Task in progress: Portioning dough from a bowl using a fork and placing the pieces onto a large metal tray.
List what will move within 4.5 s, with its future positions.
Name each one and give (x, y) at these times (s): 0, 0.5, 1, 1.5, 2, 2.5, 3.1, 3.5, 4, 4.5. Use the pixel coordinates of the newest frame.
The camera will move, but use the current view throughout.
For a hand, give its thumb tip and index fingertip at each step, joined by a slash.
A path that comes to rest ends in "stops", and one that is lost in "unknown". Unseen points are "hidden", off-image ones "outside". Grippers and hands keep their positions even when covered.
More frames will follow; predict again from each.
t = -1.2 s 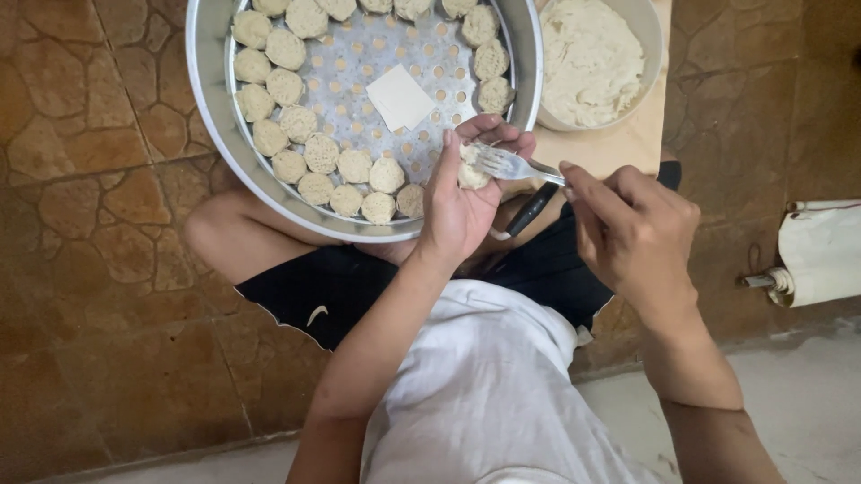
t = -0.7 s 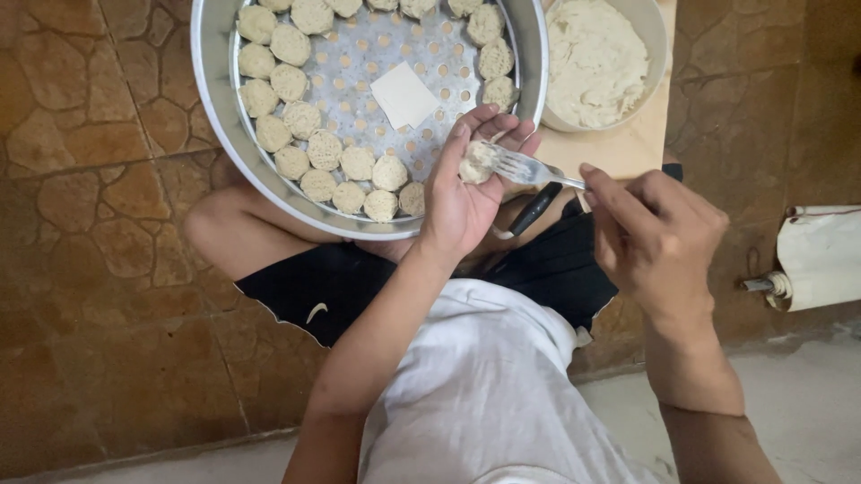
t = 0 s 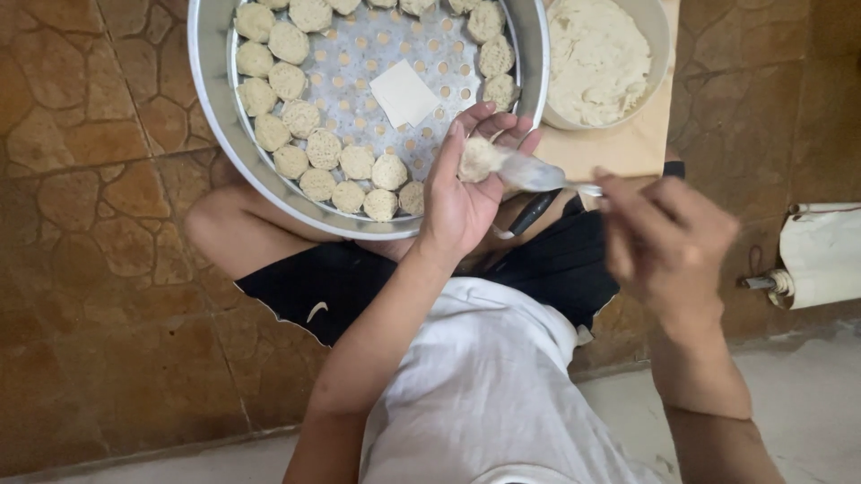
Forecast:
metal fork: (554, 179) (559, 175) (541, 171) (539, 174) (537, 178) (527, 181) (524, 196) (526, 207) (535, 198) (538, 194)
left hand: (460, 125)/(492, 108) (463, 135)/(481, 107) (451, 122)/(486, 102) (457, 127)/(484, 104) (474, 137)/(486, 105) (475, 135)/(485, 109) (434, 118)/(474, 106) (433, 115)/(470, 106) (438, 121)/(474, 111) (442, 119)/(476, 110)
right hand: (615, 188)/(602, 175) (616, 182)/(605, 171) (595, 181)/(586, 168) (595, 181)/(584, 171) (595, 193)/(578, 181) (576, 190)/(563, 178) (587, 206)/(569, 199) (582, 217)/(567, 207) (598, 202)/(580, 193) (609, 202)/(581, 191)

